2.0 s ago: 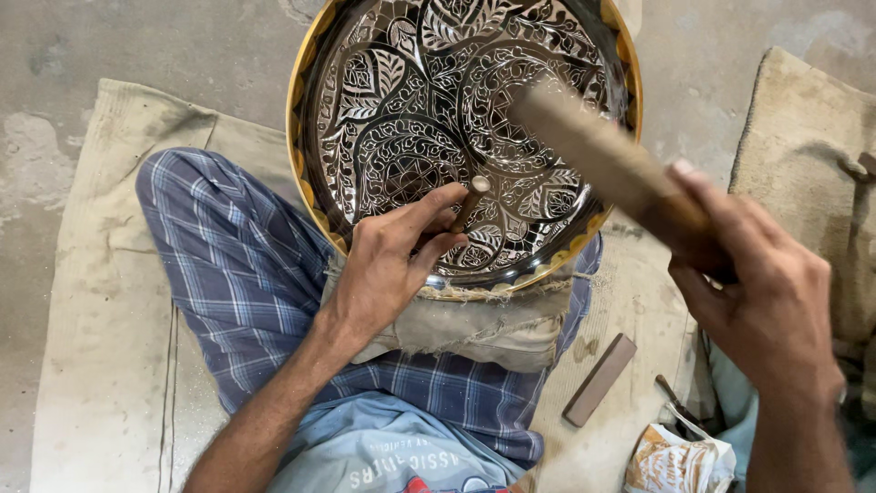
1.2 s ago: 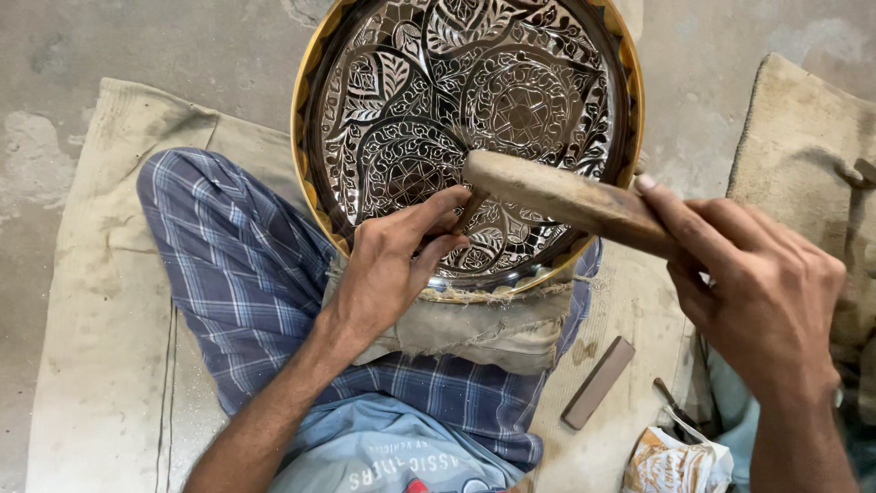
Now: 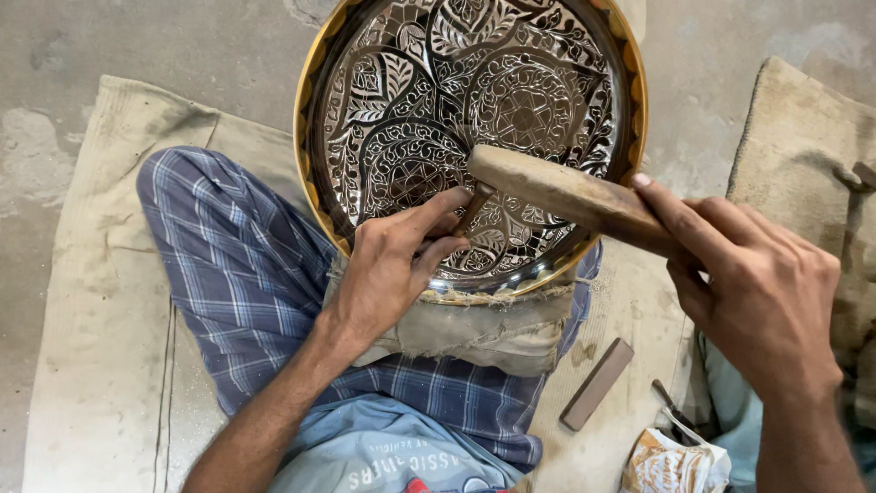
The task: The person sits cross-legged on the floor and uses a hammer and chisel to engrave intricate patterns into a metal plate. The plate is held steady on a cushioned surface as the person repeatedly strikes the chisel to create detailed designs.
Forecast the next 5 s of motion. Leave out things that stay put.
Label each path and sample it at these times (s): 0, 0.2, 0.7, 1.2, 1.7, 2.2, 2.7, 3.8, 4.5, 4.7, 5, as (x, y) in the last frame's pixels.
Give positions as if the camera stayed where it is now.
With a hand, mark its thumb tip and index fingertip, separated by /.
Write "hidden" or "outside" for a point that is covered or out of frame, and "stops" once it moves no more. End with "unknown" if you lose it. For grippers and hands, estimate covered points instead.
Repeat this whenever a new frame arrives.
wooden mallet stick: (591, 203) (614, 190) (615, 187) (643, 155) (640, 157) (642, 163) (625, 166) (647, 148) (582, 201) (622, 174) (589, 198)
right hand: (671, 254)/(655, 189) (665, 252)/(676, 177) (670, 253)/(681, 178) (674, 240)/(686, 171) (677, 240)/(681, 168) (673, 239)/(685, 156) (668, 237)/(669, 163) (666, 238)/(667, 164) (677, 246)/(673, 172) (667, 243)/(670, 162) (669, 250)/(643, 179)

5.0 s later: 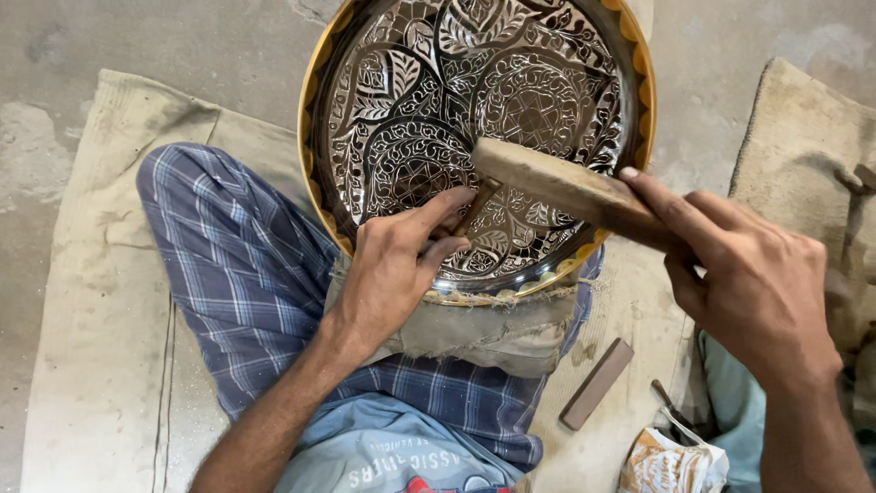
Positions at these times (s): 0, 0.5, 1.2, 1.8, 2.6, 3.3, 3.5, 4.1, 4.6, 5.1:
wooden mallet stick: (591, 199) (771, 276) (679, 153) (610, 202) (630, 188) (600, 206) (633, 190) (620, 190) (632, 187) (644, 180)
right hand: (671, 251)/(645, 180) (636, 294)/(673, 268) (653, 264)/(699, 201) (677, 255)/(673, 186) (693, 249)/(709, 177) (682, 258)/(674, 192) (674, 256)/(686, 181) (682, 248)/(684, 180) (685, 243)/(696, 170) (685, 242)/(692, 176)

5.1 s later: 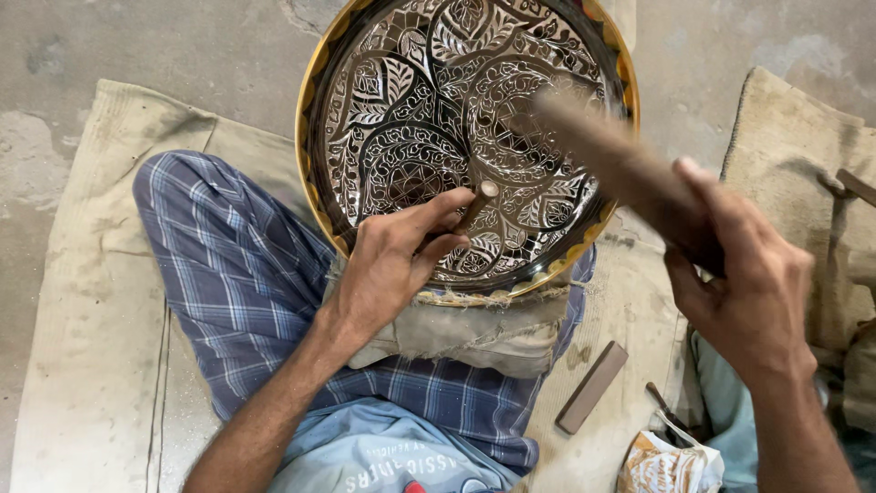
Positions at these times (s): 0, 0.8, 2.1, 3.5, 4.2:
wooden mallet stick: (634, 178) (625, 182) (597, 203) (604, 200) (622, 192)
right hand: (674, 238)/(679, 173) (673, 242)/(683, 177) (678, 256)/(670, 190) (684, 262)/(681, 194) (679, 256)/(685, 176)

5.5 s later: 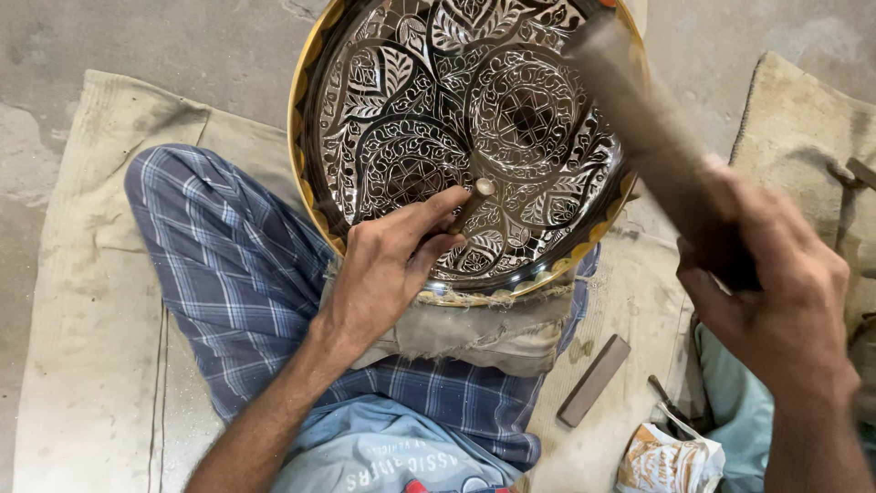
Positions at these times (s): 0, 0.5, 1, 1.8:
wooden mallet stick: (665, 153) (644, 179) (595, 218) (662, 167)
right hand: (688, 252)/(701, 179) (678, 271)/(687, 185) (669, 282)/(661, 207) (655, 265)/(692, 198)

